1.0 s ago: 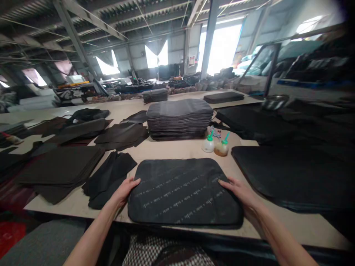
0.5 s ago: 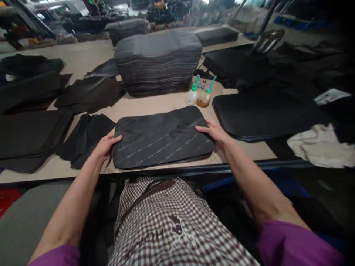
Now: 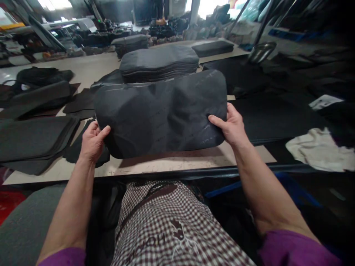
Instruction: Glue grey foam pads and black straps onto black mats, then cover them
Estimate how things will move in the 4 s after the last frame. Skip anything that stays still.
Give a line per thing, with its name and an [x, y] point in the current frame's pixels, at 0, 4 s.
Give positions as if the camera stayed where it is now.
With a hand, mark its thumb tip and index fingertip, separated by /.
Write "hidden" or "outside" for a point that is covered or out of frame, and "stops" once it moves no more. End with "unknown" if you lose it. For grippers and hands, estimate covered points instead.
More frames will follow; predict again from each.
black covered mat with printed text: [162, 117] [160, 51]
left hand: [111, 129]/[106, 121] [129, 46]/[124, 50]
right hand: [208, 119]/[214, 106] [187, 42]/[191, 42]

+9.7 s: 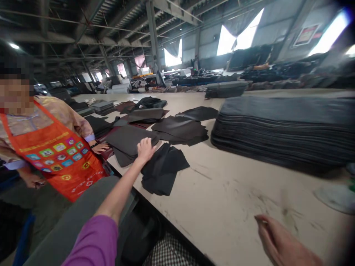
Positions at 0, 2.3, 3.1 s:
plain black mat: [129, 139] [221, 183] [259, 246]
left hand: [156, 147]/[152, 141] [190, 167]/[185, 161] [224, 210]/[220, 186]

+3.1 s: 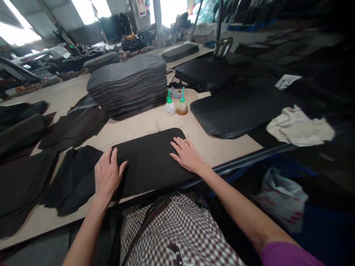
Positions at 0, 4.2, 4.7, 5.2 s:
plain black mat: [149, 162] [141, 163] stops

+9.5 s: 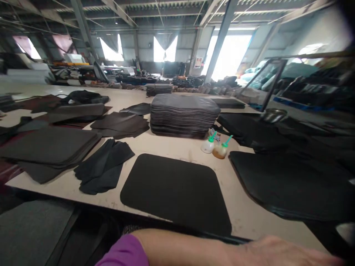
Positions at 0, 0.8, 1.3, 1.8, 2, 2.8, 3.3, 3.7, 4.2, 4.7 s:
large bottle of amber glue: hidden [194, 184] [198, 195] [198, 215] [199, 210] [184, 182] [179, 172] [175, 166] stops
red bottle cap: hidden hidden [218, 179] [224, 179] [227, 179] [204, 151] [258, 171] [244, 199] stops

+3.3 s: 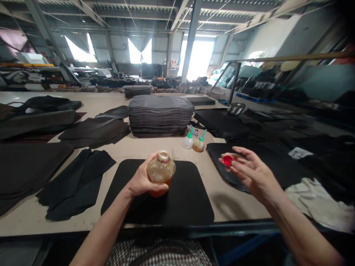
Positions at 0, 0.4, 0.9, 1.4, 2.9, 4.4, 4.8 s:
large bottle of amber glue: [160, 174] [157, 167] stops
red bottle cap: [227, 160] [221, 187] [221, 190] [222, 189] hidden hidden hidden
amber squeeze bottle with green nozzle: [199, 145] [199, 145] [199, 145] [199, 145] hidden [200, 223] [212, 234]
left hand: [166, 190]/[163, 154] [165, 176]/[157, 151] [159, 177]/[147, 151] [141, 175]/[132, 153] [191, 255]/[174, 185] [226, 260]/[205, 220] unknown
right hand: [235, 162]/[235, 151] [225, 186]/[223, 185] [225, 190]/[222, 182] [232, 184]/[223, 181] unknown

